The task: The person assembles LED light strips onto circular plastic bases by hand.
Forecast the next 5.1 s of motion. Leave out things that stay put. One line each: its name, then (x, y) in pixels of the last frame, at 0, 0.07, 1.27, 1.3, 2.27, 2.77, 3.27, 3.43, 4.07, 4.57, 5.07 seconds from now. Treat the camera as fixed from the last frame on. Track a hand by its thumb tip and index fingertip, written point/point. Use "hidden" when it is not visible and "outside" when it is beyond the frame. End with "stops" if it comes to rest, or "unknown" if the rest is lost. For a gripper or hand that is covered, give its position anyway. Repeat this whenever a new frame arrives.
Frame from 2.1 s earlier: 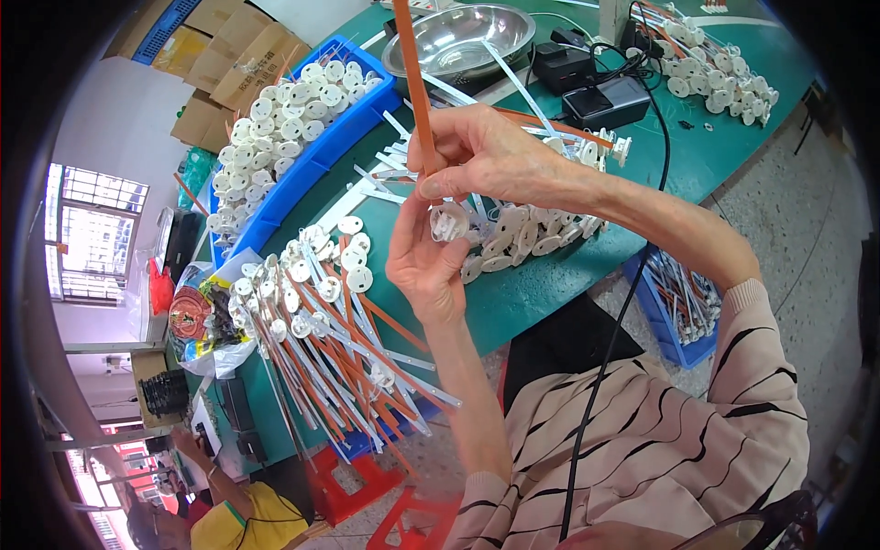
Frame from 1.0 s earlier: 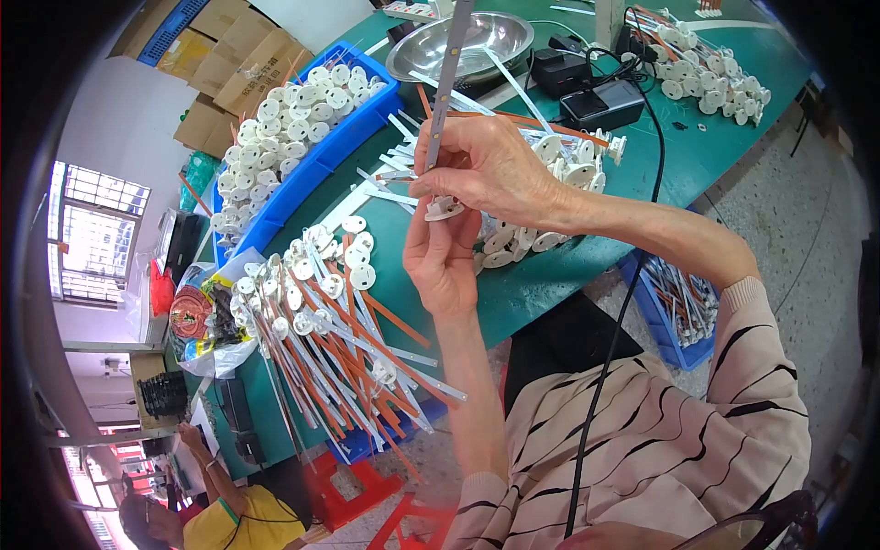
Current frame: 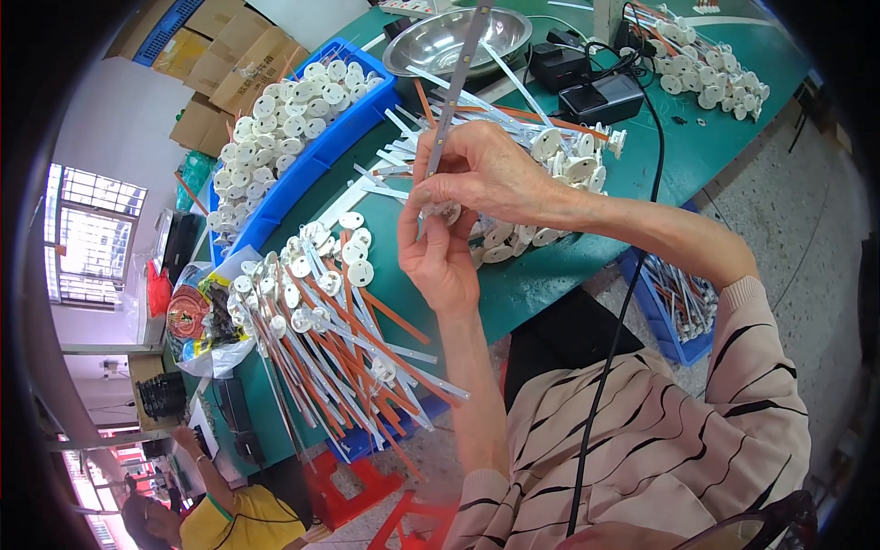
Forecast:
LED strip with round white base: (448, 113) (454, 110) (445, 112) (445, 113) (441, 113) (441, 116) (444, 117) (446, 117) (439, 121) (410, 123) (393, 106)
left hand: (428, 216)/(416, 187) (430, 217)/(419, 189) (453, 210)/(433, 187) (453, 210)/(434, 186) (451, 210)/(446, 184) (450, 210)/(446, 184) unknown
right hand: (422, 197)/(431, 190) (423, 196)/(430, 189) (448, 193)/(458, 182) (448, 192)/(457, 182) (451, 198)/(453, 182) (447, 195)/(453, 184) (452, 197)/(456, 184) (454, 198)/(457, 184) (445, 202)/(449, 188) (439, 206)/(441, 194) (433, 199)/(439, 184)

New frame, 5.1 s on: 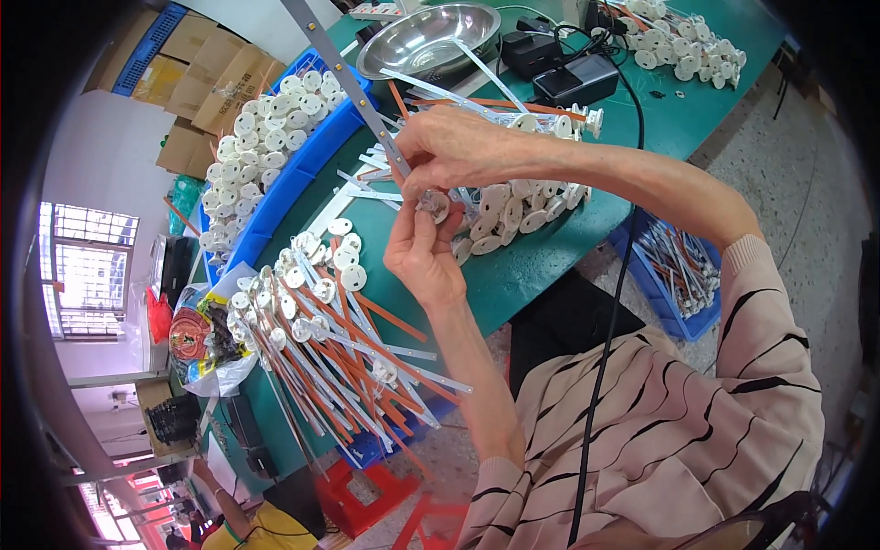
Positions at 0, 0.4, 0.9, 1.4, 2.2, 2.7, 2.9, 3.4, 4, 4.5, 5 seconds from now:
LED strip with round white base: (366, 110) (372, 113) (369, 108) (382, 103) (378, 94) (420, 162) hidden hidden hidden hidden hidden
bundle of LED strips with white bases: (492, 195) (492, 195) (492, 195) (492, 195) (492, 195) (492, 195) (492, 195) (498, 158) (496, 174) (493, 173) (490, 191)
left hand: (419, 211)/(415, 189) (422, 212)/(408, 192) (423, 209)/(407, 187) (410, 210)/(421, 194) (394, 216)/(411, 199) (301, 309)/(300, 271) (345, 261)/(331, 246) (426, 211)/(391, 207) (434, 214)/(405, 199) (414, 221)/(396, 204) (432, 233)/(402, 215)
right hand: (413, 197)/(419, 182) (417, 203)/(418, 188) (415, 197)/(417, 183) (411, 191)/(411, 179) (409, 188)/(413, 175) (451, 200)/(447, 182) (460, 198)/(443, 178) (479, 112)/(517, 112) (453, 164)/(488, 165) (434, 163)/(446, 157) (441, 154)/(470, 147)

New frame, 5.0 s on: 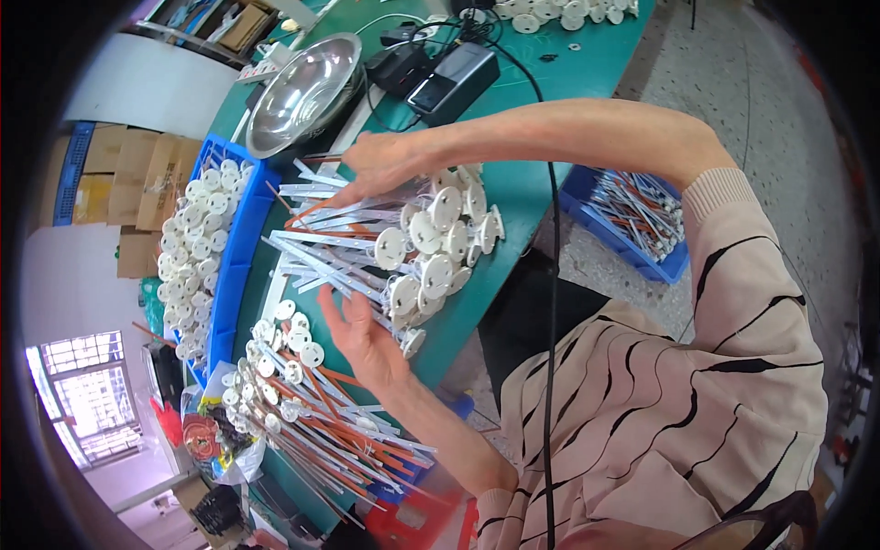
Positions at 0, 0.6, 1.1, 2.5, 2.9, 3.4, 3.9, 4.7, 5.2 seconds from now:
bundle of LED strips with white bases: (385, 247) (380, 237) (379, 242) (380, 249) (380, 248) (377, 249) (376, 246) (380, 242) (348, 206)
left hand: (356, 297)/(330, 282) (361, 294)/(332, 277) (387, 260)/(340, 245) (387, 275)/(334, 276) (369, 284)/(338, 281) (368, 279)/(332, 274) (378, 277)/(337, 263) (362, 276)/(318, 271) (353, 283)/(331, 272)
right hand: (340, 215)/(371, 189) (321, 230)/(365, 218) (332, 284)/(358, 268) (361, 277)/(361, 250) (362, 270)/(359, 242) (366, 266)/(361, 241) (362, 260)/(358, 239) (362, 256)/(360, 236) (314, 228)/(312, 212)

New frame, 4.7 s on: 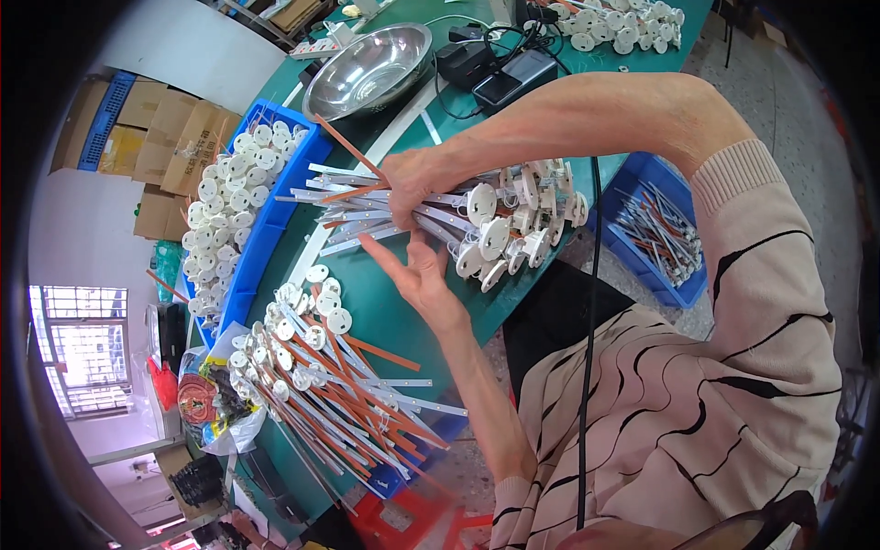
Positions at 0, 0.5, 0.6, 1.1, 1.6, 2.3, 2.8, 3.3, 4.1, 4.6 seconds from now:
bundle of LED strips with white bases: (440, 213) (417, 171) (411, 165) (423, 41) (757, 157) (698, 223) (681, 232) (666, 237) (660, 231) (660, 231)
left hand: (419, 242)/(366, 237) (404, 251)/(375, 243) (421, 245)/(382, 235) (442, 247)/(418, 226) (438, 252)/(418, 228) (419, 248)/(402, 237) (398, 258)/(384, 251) (372, 269)/(355, 265) (365, 266)/(352, 266) (408, 256)/(391, 248)
right hand: (413, 229)/(410, 212) (376, 190)/(373, 177) (364, 183)/(363, 172) outside (737, 121)/(726, 96) (688, 233)/(694, 216) (670, 242)/(676, 220) (651, 253)/(659, 235) (633, 281)/(646, 262) (697, 187)/(699, 178)

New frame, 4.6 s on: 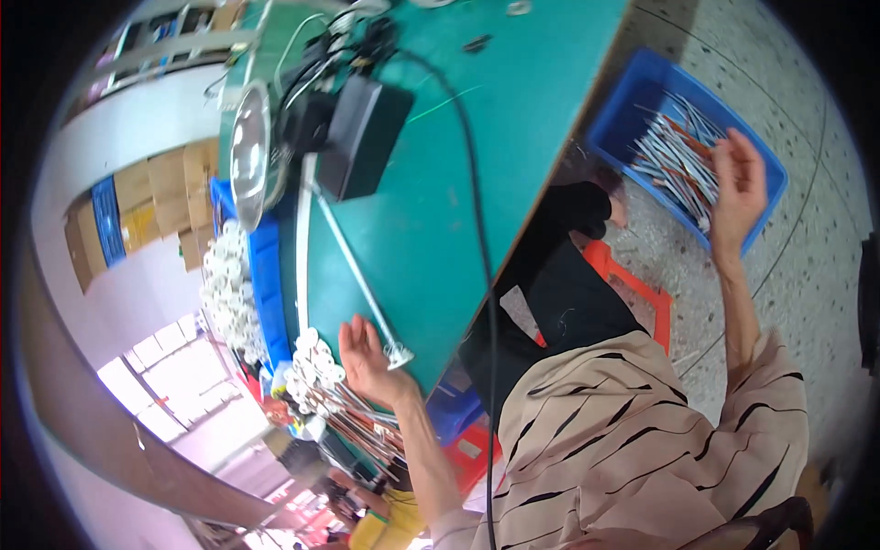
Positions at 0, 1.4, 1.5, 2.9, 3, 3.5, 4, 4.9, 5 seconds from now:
LED strip with round white base: (356, 272) (732, 119) (742, 117) hidden hidden hidden hidden hidden hidden
LED strip with round white base: hidden hidden hidden hidden hidden hidden (302, 347) (276, 269) (274, 272)
left hand: (346, 351)/(343, 327) (339, 352)/(337, 324) (339, 351)/(337, 323) (375, 322)/(364, 306) (388, 316)/(374, 303) (423, 365)/(388, 349) (396, 421)/(374, 412) (351, 310)/(325, 298) (352, 308)/(328, 295)
right hand: (718, 156)/(723, 138) (723, 208)/(709, 177) (747, 197)/(740, 174) (301, 300)/(273, 295) (318, 371)/(304, 375) (337, 380)/(331, 383) (310, 335)/(306, 334) (306, 311)/(307, 304) (307, 317)/(306, 307)

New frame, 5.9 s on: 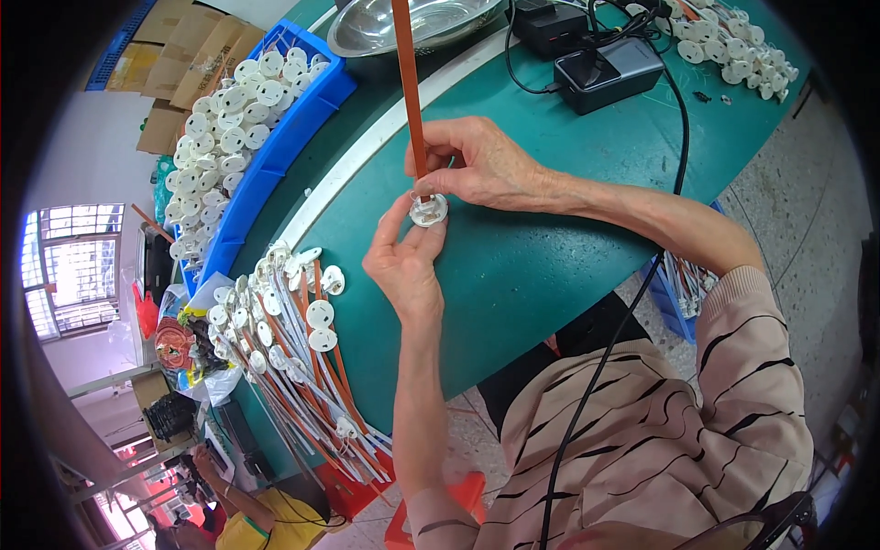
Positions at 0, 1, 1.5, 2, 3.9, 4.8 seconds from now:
LED strip with round white base: (414, 110) (451, 110) (448, 110) (438, 110) (435, 115) (452, 116)
left hand: (439, 218)/(412, 193) (432, 219)/(424, 187) (438, 217)/(430, 192) stops
right hand: (424, 190)/(422, 174) (433, 173)/(434, 174) (445, 178)/(437, 180) (450, 192)/(442, 187) (458, 200)/(446, 198) (456, 198)/(443, 191)

